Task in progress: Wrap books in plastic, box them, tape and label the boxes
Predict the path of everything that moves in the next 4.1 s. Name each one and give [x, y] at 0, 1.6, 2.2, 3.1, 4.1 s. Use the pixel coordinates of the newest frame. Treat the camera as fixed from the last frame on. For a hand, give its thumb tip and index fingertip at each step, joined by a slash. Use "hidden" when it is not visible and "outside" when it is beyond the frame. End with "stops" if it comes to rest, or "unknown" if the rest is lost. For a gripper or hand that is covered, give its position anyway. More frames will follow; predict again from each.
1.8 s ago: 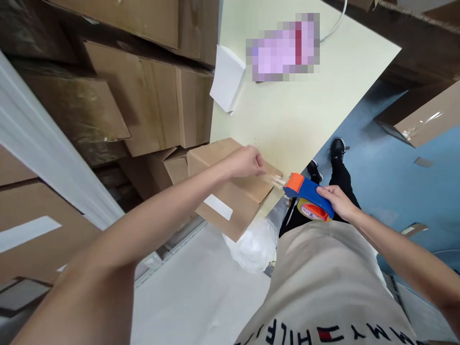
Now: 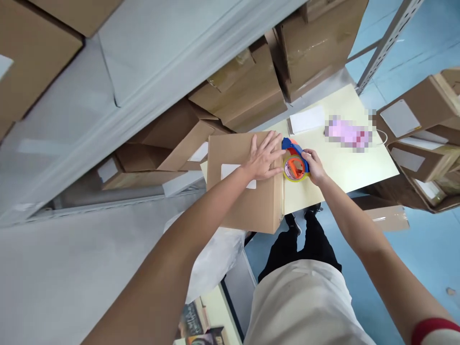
brown cardboard box: [244, 182] [231, 166] [226, 165] [228, 170] [232, 170]
blue and orange tape dispenser: [295, 160] [294, 156] [287, 194] [284, 160] hidden
left hand: [285, 170]/[286, 154] [261, 212]/[271, 176] [268, 206]/[275, 176] [255, 162]/[248, 126] [258, 223]/[268, 197]
right hand: [302, 151]/[302, 152] [295, 164]/[295, 144] [290, 206]/[291, 183] [285, 173]/[291, 154] unknown

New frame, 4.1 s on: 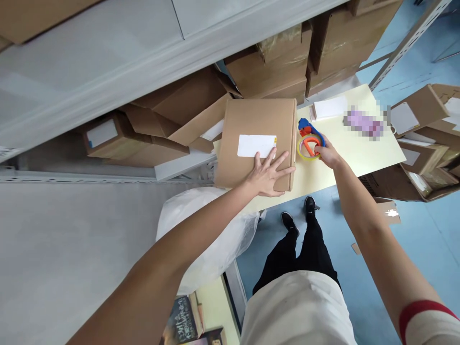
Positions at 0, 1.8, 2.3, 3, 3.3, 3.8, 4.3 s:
brown cardboard box: [257, 144] [255, 157] [255, 158] [253, 164] stops
blue and orange tape dispenser: hidden [313, 144] [320, 205] [325, 129] [307, 126] [275, 78] outside
left hand: [283, 194]/[295, 169] [294, 151]/[296, 129] [297, 147]/[298, 128] [283, 147]/[278, 148] [313, 143]/[294, 145] [270, 91]/[258, 94] outside

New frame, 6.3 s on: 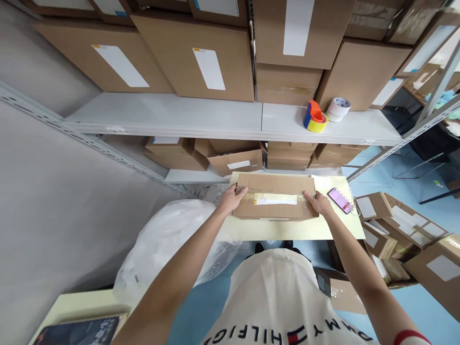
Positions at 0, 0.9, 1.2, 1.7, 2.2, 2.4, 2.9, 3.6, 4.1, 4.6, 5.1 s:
white shipping label: [323, 184] [323, 184] [323, 184] [319, 179] [321, 175] [320, 174] [325, 172] [316, 170] [309, 167] [313, 160] [326, 164]
left hand: [246, 188]/[243, 186] [322, 180]/[319, 175] [315, 176]/[309, 175] [317, 172]/[311, 178] [319, 175]/[318, 174] [316, 175]/[314, 174] [328, 165]/[323, 169] [319, 167]/[323, 165] [314, 163]/[313, 168] [314, 154]/[314, 158] [321, 162]/[317, 162]
right hand: [304, 192]/[310, 195] [316, 189]/[315, 182] [316, 190]/[311, 184] [318, 185]/[315, 186] [317, 179]/[319, 185] [324, 177]/[320, 181] [314, 180]/[311, 183] [318, 170]/[314, 174] [320, 174]/[317, 168] [319, 171]/[324, 158] [337, 163]/[341, 157]

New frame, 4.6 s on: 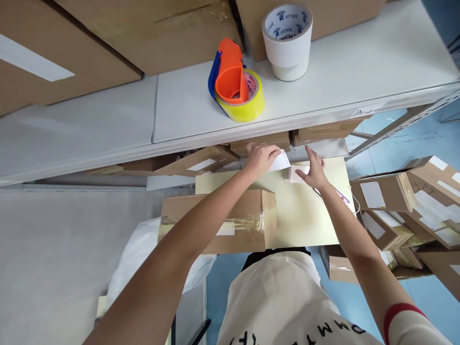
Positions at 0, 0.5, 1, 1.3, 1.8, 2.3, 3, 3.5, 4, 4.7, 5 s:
white shipping label: [277, 161] [278, 189] [206, 264] [152, 294] [106, 316] [89, 320] [86, 299] [78, 311] [73, 320] [79, 309] [98, 299]
left hand: [278, 150]/[280, 155] [262, 195]/[260, 188] [173, 287]/[201, 260] outside/[166, 302] outside/[134, 336] outside/[129, 328] [116, 322]/[126, 319] outside/[119, 318] outside/[118, 333] outside/[124, 328] outside/[143, 318]
right hand: [295, 169]/[302, 147] [299, 184]/[310, 167] [207, 271]/[203, 262] [164, 315]/[168, 298] [126, 337]/[144, 323] outside/[124, 333] [95, 340]/[111, 332] [102, 330]/[117, 322] outside [107, 339]/[124, 330] [120, 337]/[141, 324]

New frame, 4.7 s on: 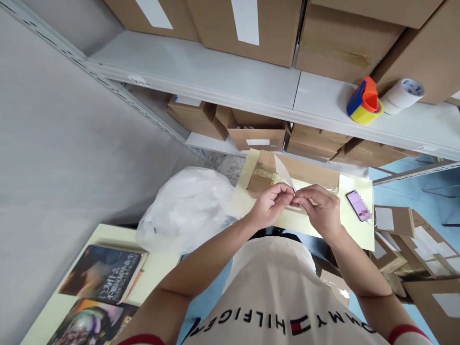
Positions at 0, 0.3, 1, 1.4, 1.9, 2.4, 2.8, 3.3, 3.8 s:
white shipping label: [284, 172] [298, 171] [298, 176] [316, 171] [295, 172] [299, 174] [296, 181] [294, 186] [296, 187]
white label backing paper: hidden hidden [261, 165] [191, 114] hidden hidden hidden hidden hidden
left hand: [295, 195]/[292, 199] [307, 193]/[301, 199] [248, 151]/[243, 156] [222, 126]/[207, 103] [282, 168]/[285, 171] [285, 167]/[279, 174] [280, 176]/[274, 160] [281, 179]/[271, 160] [278, 205]/[291, 188]
right hand: [293, 197]/[292, 200] [305, 197]/[302, 201] [320, 172]/[318, 181] [322, 170]/[319, 177] [298, 182]/[302, 171] [316, 176]/[312, 178] [309, 181]/[307, 186] [310, 182]/[307, 192] [293, 209]/[300, 185]

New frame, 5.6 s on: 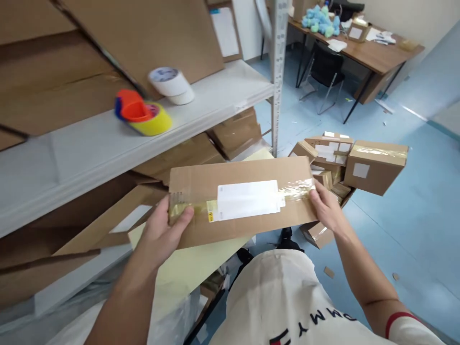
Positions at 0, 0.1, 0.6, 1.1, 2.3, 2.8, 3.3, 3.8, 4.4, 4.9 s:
brown cardboard box: [243, 201] [304, 181] [386, 195] [379, 225] [354, 120] [337, 110] hidden hidden hidden hidden
white shipping label: [248, 199] [312, 180] [395, 189] [386, 221] [350, 128] [335, 110] hidden hidden hidden hidden
left hand: [194, 203]/[190, 191] [267, 177]/[255, 166] [348, 185]/[342, 165] [343, 217]/[341, 194] [328, 133]/[322, 123] [313, 164]/[307, 157] [169, 306]/[165, 295] outside outside outside
right hand: [308, 188]/[301, 177] [365, 183]/[352, 175] [418, 214]/[418, 214] [409, 245]/[412, 247] [369, 143]/[380, 134] [352, 153]/[353, 151] [213, 247]/[210, 230] outside outside outside

